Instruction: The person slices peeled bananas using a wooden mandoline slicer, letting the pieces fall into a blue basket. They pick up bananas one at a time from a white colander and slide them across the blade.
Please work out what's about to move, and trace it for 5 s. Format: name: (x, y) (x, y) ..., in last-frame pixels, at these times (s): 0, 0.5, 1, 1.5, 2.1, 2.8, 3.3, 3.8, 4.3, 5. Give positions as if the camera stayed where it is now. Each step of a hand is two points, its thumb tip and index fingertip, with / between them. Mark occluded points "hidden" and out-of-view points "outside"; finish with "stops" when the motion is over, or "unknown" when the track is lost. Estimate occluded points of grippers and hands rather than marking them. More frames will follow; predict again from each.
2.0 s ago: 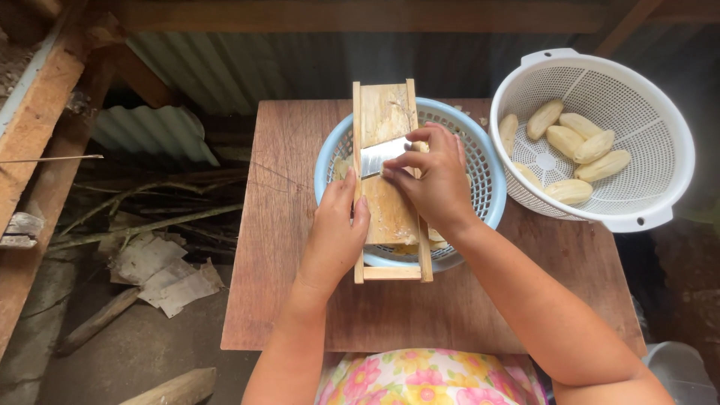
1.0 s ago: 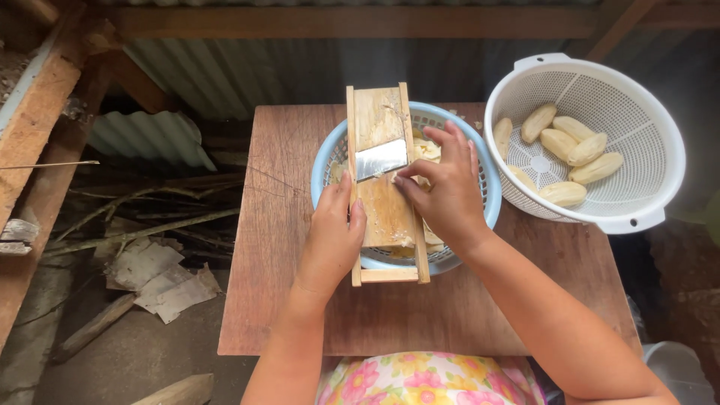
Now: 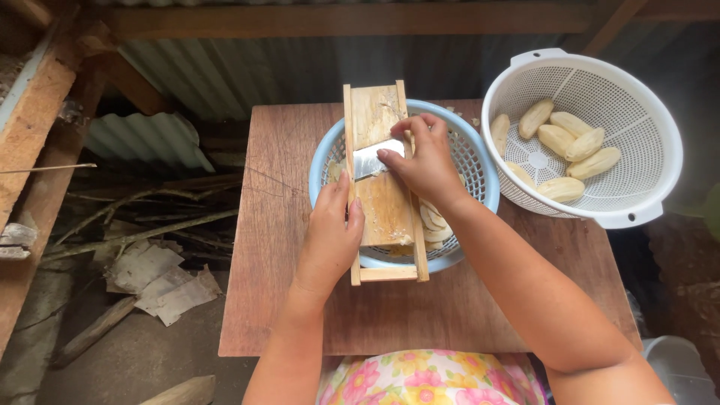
small banana end piece: (403, 144) (396, 180) (393, 180) (393, 184) (395, 223) stops
peeled banana: (519, 175) (519, 175) (519, 175) (519, 175) (519, 175) (519, 175) (538, 144) (421, 192) (393, 203) (387, 205)
right hand: (381, 154)/(396, 132) (389, 182)/(387, 178) (412, 176)/(395, 172) (412, 185)/(392, 180) (387, 236)/(396, 229) (523, 160)/(524, 154) (540, 138)/(517, 137) (436, 196)/(420, 174) (406, 227)/(400, 186) (393, 229)/(403, 200)

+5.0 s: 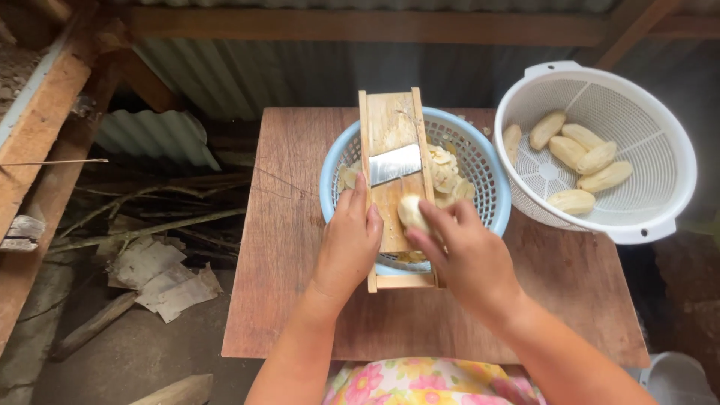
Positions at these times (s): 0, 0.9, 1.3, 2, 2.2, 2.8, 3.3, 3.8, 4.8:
peeled banana: (413, 214) (415, 181) (412, 149) (414, 189) (415, 193) (421, 172) (422, 186) (415, 216) (418, 203)
right hand: (412, 236)/(422, 208) (412, 197)/(423, 178) (404, 165)/(416, 148) (409, 206)/(417, 188) (412, 214)/(420, 200) (412, 184)/(422, 172) (416, 205)/(427, 194) (412, 238)/(420, 218) (417, 223)/(425, 207)

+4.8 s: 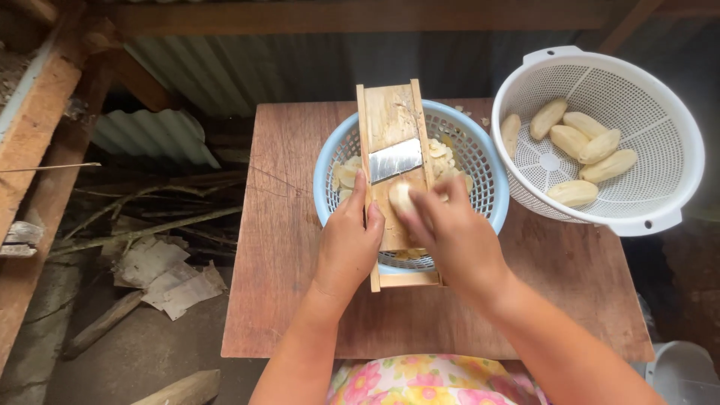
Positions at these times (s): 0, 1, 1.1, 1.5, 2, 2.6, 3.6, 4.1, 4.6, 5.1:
peeled banana: (403, 198) (394, 142) (402, 186) (395, 126) (397, 134) (395, 138) (407, 200) (409, 198) (410, 218) (405, 206)
right hand: (406, 218)/(414, 201) (393, 150)/(407, 149) (401, 201)/(414, 198) (388, 137)/(405, 137) (394, 145)/(411, 145) (391, 139)/(407, 141) (415, 230)/(409, 195) (414, 224)/(409, 191) (414, 246)/(413, 213) (412, 226)/(412, 200)

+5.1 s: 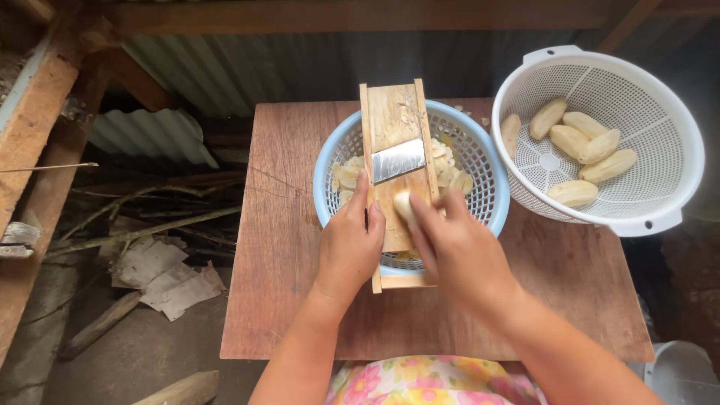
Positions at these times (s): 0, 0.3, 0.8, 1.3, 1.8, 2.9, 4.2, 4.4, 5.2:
wooden mandoline slicer: (402, 183) (401, 182) (403, 181) (402, 181) (403, 184) (403, 185) (405, 182) (406, 186) (373, 171)
small banana end piece: (420, 239) (420, 239) (420, 239) (420, 239) (420, 239) (420, 239) (420, 239) (420, 239) (371, 226)
peeled banana: (406, 205) (400, 131) (406, 163) (402, 194) (408, 220) (405, 222) (406, 155) (406, 134) (445, 117)
left hand: (376, 205)/(362, 171) (376, 205)/(362, 169) (377, 208)/(366, 176) (376, 207)/(363, 171) (376, 207)/(363, 174) (377, 208)/(365, 174) (378, 209)/(366, 176) (380, 208)/(366, 173) (338, 185)/(340, 156)
right hand: (413, 225)/(413, 199) (401, 141)/(405, 127) (408, 183)/(415, 172) (408, 215)/(410, 201) (412, 236)/(412, 213) (413, 235)/(413, 216) (408, 163)/(419, 163) (407, 152)/(417, 148) (471, 108)/(451, 107)

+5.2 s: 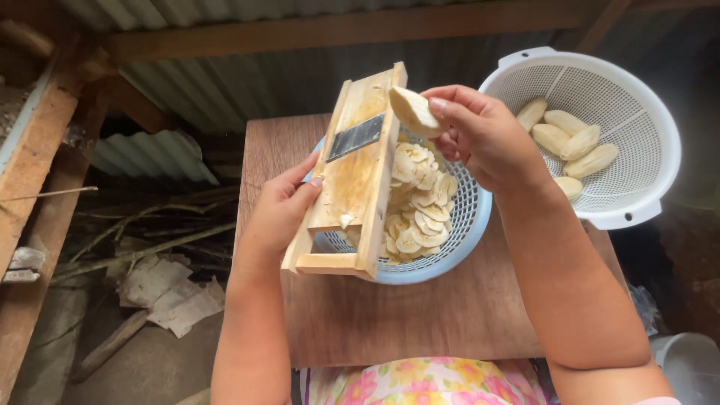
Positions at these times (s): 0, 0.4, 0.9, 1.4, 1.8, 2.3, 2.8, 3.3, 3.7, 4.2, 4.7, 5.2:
wooden mandoline slicer: (352, 169) (345, 163) (331, 159) (391, 180) (395, 184) (391, 178) (393, 180) stops
small banana end piece: (347, 219) (341, 215) (331, 212) (403, 238) (397, 241) stops
peeled banana: (415, 113) (428, 120) (411, 170) (423, 178) (403, 204) (396, 125) (400, 150) (403, 174) (400, 207) (395, 181) (394, 153) (399, 132)
left hand: (319, 183)/(320, 156) (311, 180)/(311, 152) (300, 179)/(300, 151) (364, 211)/(351, 178) (372, 210)/(357, 172) (366, 207)/(353, 168) (369, 209)/(357, 171) (370, 208)/(358, 169) (372, 211)/(358, 171) stops
right hand: (438, 102)/(420, 102) (445, 120)/(429, 118) (419, 167)/(418, 164) (437, 189)/(435, 170) (409, 239)/(406, 199) (397, 158)/(400, 131) (402, 170)/(402, 147) (409, 201)/(407, 175) (409, 236)/(403, 208) (405, 207)/(399, 179) (399, 177)/(397, 152) (399, 154)/(400, 132)

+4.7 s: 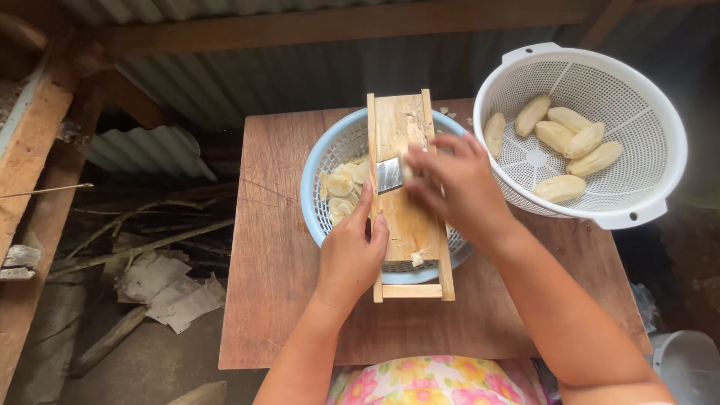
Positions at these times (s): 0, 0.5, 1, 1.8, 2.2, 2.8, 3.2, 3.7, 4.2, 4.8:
peeled banana: (407, 161) (412, 139) (415, 145) (410, 187) (414, 133) (415, 159) (417, 207) (418, 172) (417, 212) (420, 140)
right hand: (412, 185)/(411, 160) (412, 162)/(414, 140) (417, 163)/(417, 140) (418, 207)/(414, 181) (416, 148)/(414, 129) (417, 173)/(410, 151) (425, 226)/(415, 200) (421, 189)/(414, 164) (423, 232)/(414, 205) (419, 160)/(414, 138)

